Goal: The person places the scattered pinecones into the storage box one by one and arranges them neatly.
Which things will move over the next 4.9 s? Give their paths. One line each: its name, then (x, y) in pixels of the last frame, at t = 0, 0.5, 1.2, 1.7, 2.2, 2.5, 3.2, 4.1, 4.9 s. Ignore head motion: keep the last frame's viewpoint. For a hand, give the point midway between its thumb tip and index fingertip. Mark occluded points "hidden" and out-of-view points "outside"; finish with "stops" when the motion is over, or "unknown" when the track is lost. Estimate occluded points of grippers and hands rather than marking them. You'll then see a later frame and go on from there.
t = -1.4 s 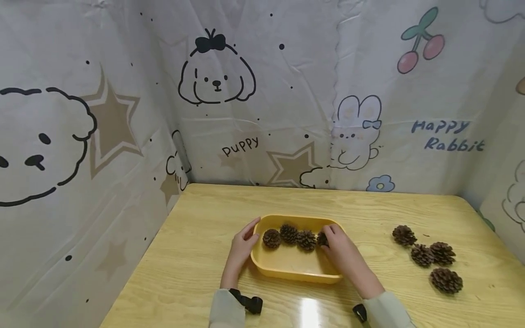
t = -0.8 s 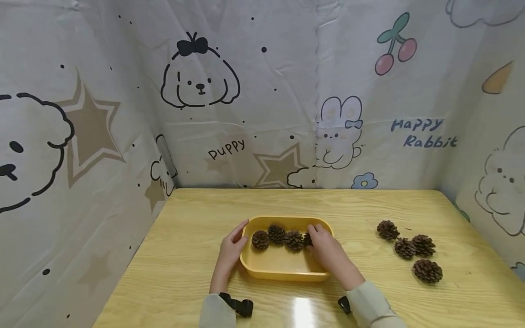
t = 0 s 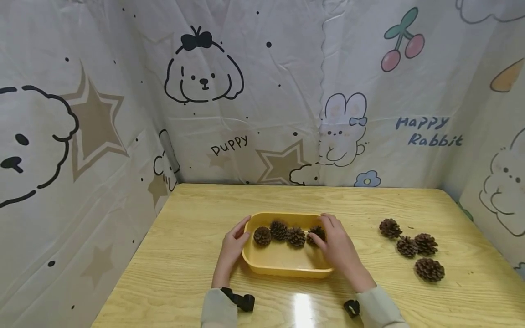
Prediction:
brown pinecone: (429, 270) (429, 270) (430, 269) (431, 268) (432, 270) (432, 270) (420, 257) (372, 244) (333, 241)
right hand: (312, 224) (338, 223) (393, 236) (422, 256) (425, 260) (426, 261) (411, 252) (367, 239) (329, 238)

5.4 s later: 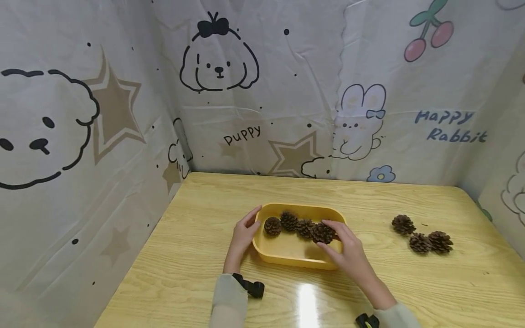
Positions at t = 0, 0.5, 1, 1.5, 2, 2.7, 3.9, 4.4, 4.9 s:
brown pinecone: (323, 233) (303, 236) (284, 239) (275, 242) (272, 243) (269, 244) stops
right hand: (318, 231) (298, 233) (279, 237) (270, 239) (267, 241) (268, 240) (316, 223) (356, 219) (395, 221)

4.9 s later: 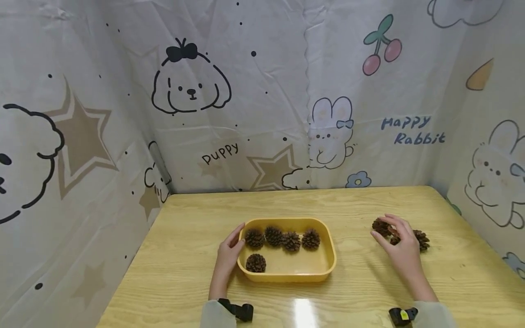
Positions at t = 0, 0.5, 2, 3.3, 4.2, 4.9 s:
brown pinecone: (395, 241) (399, 244) (379, 239) (331, 233) (287, 247) (275, 258)
right hand: (372, 224) (390, 233) (374, 233) (329, 231) (284, 245) (269, 256)

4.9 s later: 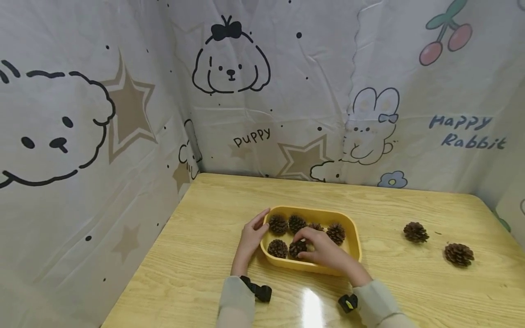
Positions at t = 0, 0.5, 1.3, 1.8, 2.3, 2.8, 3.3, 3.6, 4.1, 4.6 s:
brown pinecone: (459, 255) (459, 255) (459, 255) (459, 255) (459, 255) (459, 255) (463, 255) (464, 256) (463, 250) (439, 241)
right hand: (294, 246) (290, 245) (298, 241) (342, 227) (409, 224) (452, 242) (455, 247) (455, 247) (455, 242) (431, 235)

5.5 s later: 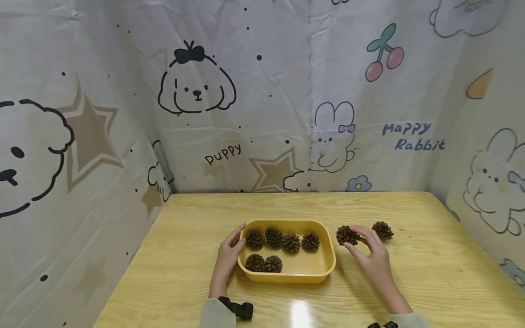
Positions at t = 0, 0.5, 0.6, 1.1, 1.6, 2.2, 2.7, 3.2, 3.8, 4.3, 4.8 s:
brown pinecone: (348, 236) (322, 241) (318, 241) (304, 247) (297, 256) (291, 261) stops
right hand: (344, 234) (320, 240) (315, 241) (301, 247) (292, 255) (286, 260) (284, 261) (285, 260) (292, 245) (331, 225) (362, 221)

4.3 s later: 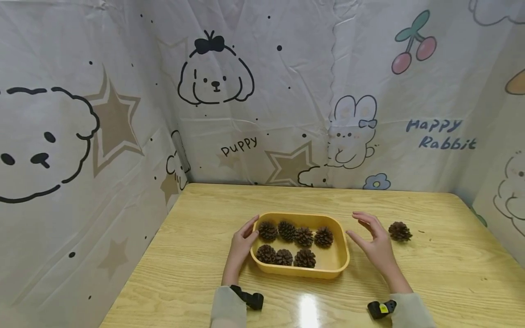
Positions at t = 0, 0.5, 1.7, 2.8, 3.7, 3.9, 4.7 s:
brown pinecone: (399, 231) (399, 231) (400, 230) (389, 227) (354, 227) (349, 229) (334, 242)
right hand: (347, 223) (379, 221) (396, 226) (384, 224) (353, 227) (348, 229) (329, 242)

